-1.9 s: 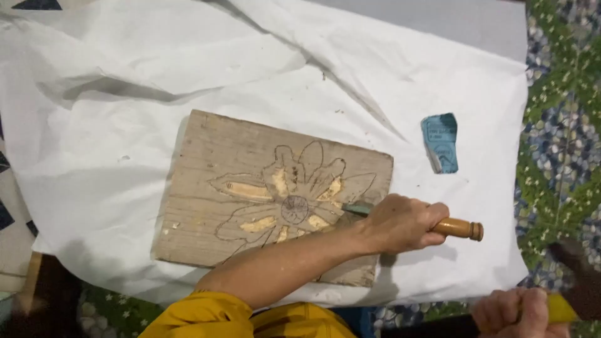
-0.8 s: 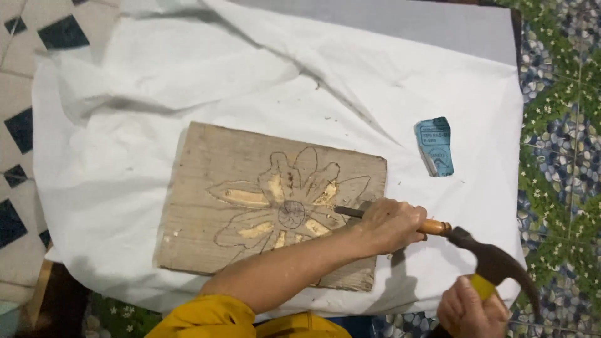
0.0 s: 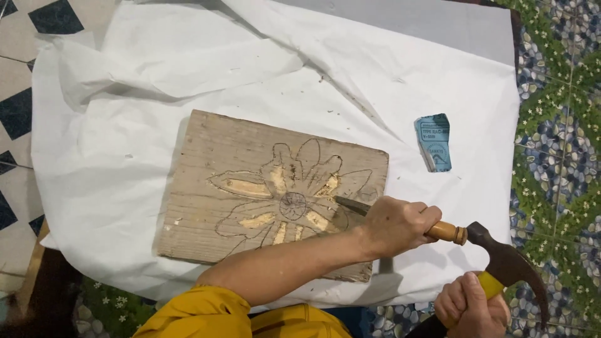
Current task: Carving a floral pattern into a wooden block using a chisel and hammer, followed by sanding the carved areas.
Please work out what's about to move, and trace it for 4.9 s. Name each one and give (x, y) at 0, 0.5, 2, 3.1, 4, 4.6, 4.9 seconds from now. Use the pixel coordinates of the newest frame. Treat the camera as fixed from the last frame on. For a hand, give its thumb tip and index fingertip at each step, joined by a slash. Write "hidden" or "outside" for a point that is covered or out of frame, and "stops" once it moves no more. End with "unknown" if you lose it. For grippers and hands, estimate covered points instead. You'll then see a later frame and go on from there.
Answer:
chisel with wooden handle: (404, 219) (402, 217) (388, 206) (285, 161) (291, 139) (360, 164) (356, 165)
claw hammer with yellow and black handle: (488, 284) (500, 293) (465, 277) (451, 277) (450, 284) (447, 281) (445, 280)
left hand: (442, 235)/(425, 223) (426, 232)/(425, 220) (414, 221)/(410, 218) (313, 156)/(315, 151) (330, 136)/(318, 132) (384, 176)/(381, 156) (384, 176)/(374, 163)
right hand: (472, 275)/(469, 275) (483, 280)/(479, 297) (451, 269)/(449, 272) (438, 270)/(434, 267) (435, 275)/(432, 274) (432, 274)/(429, 272) (428, 274)/(426, 271)

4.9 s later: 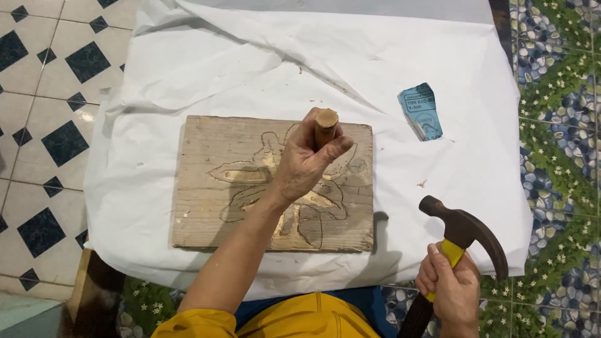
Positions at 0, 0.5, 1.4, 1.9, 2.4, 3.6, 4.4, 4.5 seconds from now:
chisel with wooden handle: (324, 140) (319, 138) (297, 146) (292, 154) (304, 183) (308, 185) (282, 179) (286, 181)
claw hammer with yellow and black handle: (450, 253) (446, 249) (440, 245) (440, 247) (434, 242) (378, 253) (411, 238) (412, 239)
left hand: (348, 145)/(341, 137) (332, 143)/(339, 122) (316, 143)/(314, 131) (308, 152)/(305, 143) (327, 183)/(321, 177) (323, 192)/(328, 178) (310, 184)/(308, 177) (313, 186)/(311, 180)
right hand: (433, 249)/(431, 247) (429, 246)/(428, 244) (423, 241)/(420, 239) (423, 243)/(420, 242) (417, 236)/(415, 240) (361, 257)/(358, 254) (395, 240)/(385, 237) (395, 240)/(386, 237)

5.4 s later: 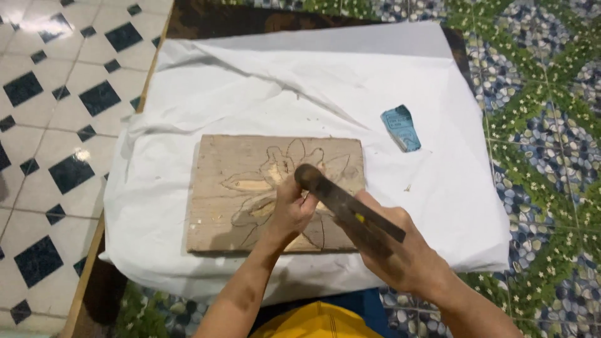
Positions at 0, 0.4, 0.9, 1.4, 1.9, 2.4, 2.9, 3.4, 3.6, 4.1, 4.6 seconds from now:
chisel with wooden handle: (304, 180) (297, 162) (381, 190) (377, 188) (376, 191) (373, 190) (374, 188) (376, 189) (372, 189) (374, 191) (375, 185)
claw hammer with yellow and black handle: (366, 225) (418, 222) (472, 250) (481, 252) (495, 255) (457, 252) (475, 249) (467, 246) (454, 246) (476, 250) (455, 244)
left hand: (320, 188)/(325, 177) (321, 166)/(316, 155) (406, 200)/(410, 190) (411, 204)/(406, 184) (409, 201)/(407, 193) (406, 196)/(396, 194) (408, 193)/(406, 191) (402, 200)/(408, 186) (396, 199)/(402, 188) (403, 203)/(408, 189) (403, 194)/(408, 177)
right hand: (348, 231)/(341, 226) (395, 223)/(392, 232) (453, 244)/(451, 249) (467, 245)/(461, 253) (480, 245)/(481, 269) (441, 252)/(438, 256) (462, 241)/(457, 249) (451, 240)/(449, 239) (438, 242)/(436, 240) (462, 244)/(457, 250) (438, 242)/(436, 243)

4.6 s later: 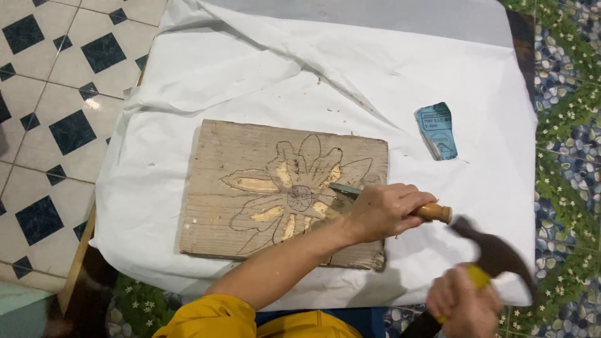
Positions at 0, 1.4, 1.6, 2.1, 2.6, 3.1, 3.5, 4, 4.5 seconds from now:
claw hammer with yellow and black handle: (475, 278) (506, 261) (506, 267) (482, 259) (450, 260) (491, 258) (478, 252) (490, 263) (464, 259)
left hand: (422, 216)/(432, 198) (428, 210)/(436, 192) (426, 212)/(433, 194) (421, 207)/(426, 192) (418, 194)/(419, 194) (415, 196)/(415, 196) (412, 191)/(412, 194) (408, 186)/(406, 192) (414, 183)/(404, 197)
right hand: (455, 271)/(453, 272) (491, 252)/(483, 283) (487, 256)/(490, 267) (462, 251)/(466, 266) (434, 257)/(433, 262) (476, 248)/(477, 262) (461, 246)/(465, 260) (474, 252)/(477, 261) (449, 255)/(450, 261)

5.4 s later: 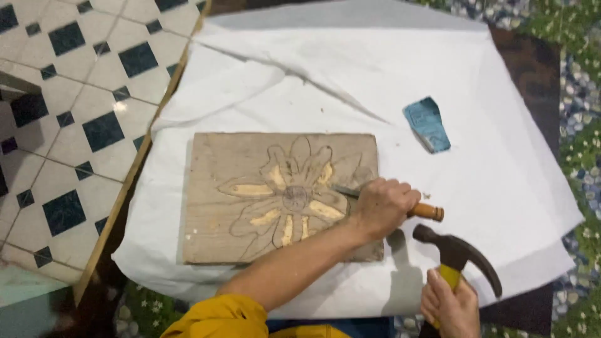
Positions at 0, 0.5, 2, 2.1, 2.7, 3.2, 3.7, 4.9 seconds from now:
chisel with wooden handle: (389, 202) (389, 202) (182, 184) (179, 185) (219, 169) (293, 179) (293, 184) (288, 192)
claw hammer with yellow and black handle: (448, 277) (476, 274) (399, 236) (399, 240) (404, 292) (413, 293) stops
wooden block with flower carving: (283, 197) (283, 197) (280, 199) (277, 202) (278, 214) (276, 209) stops
left hand: (421, 197)/(404, 207) (415, 191)/(404, 205) (200, 186)/(187, 181) (196, 186)/(183, 183) (247, 172)/(239, 157) (306, 183)/(314, 184) (304, 188)/(314, 184) (298, 195)/(305, 187)
right hand: (433, 274)/(430, 276) (464, 267)/(467, 288) (382, 226)/(381, 216) (381, 232)/(379, 225) (389, 284)/(386, 273) (398, 286)/(396, 282) stops

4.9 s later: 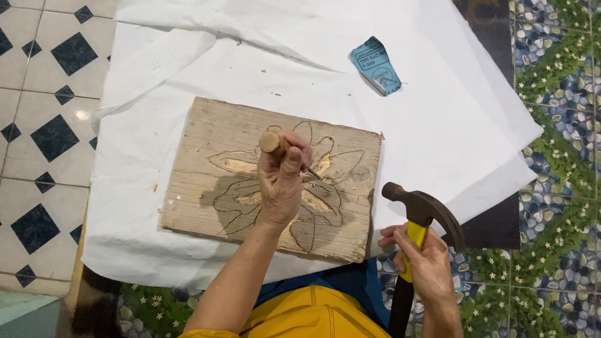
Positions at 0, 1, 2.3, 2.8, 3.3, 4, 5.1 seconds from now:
chisel with wooden handle: (286, 155) (298, 135) (300, 150) (319, 164) (314, 166) (289, 159) (286, 155)
claw hammer with yellow and black handle: (414, 237) (413, 236) (416, 228) (432, 206) (394, 208) (433, 228) (414, 222)
left hand: (298, 155)/(302, 148) (309, 135)/(315, 107) (325, 156)/(321, 141) (344, 166)/(339, 164) (339, 166)/(341, 158) (311, 157)/(317, 151) (310, 150)/(314, 145)
right hand: (399, 231)/(398, 230) (398, 229)/(399, 229) (400, 222)/(401, 220) (407, 200)/(401, 192) (373, 226)/(359, 201) (412, 222)/(410, 222) (399, 217)/(394, 215)

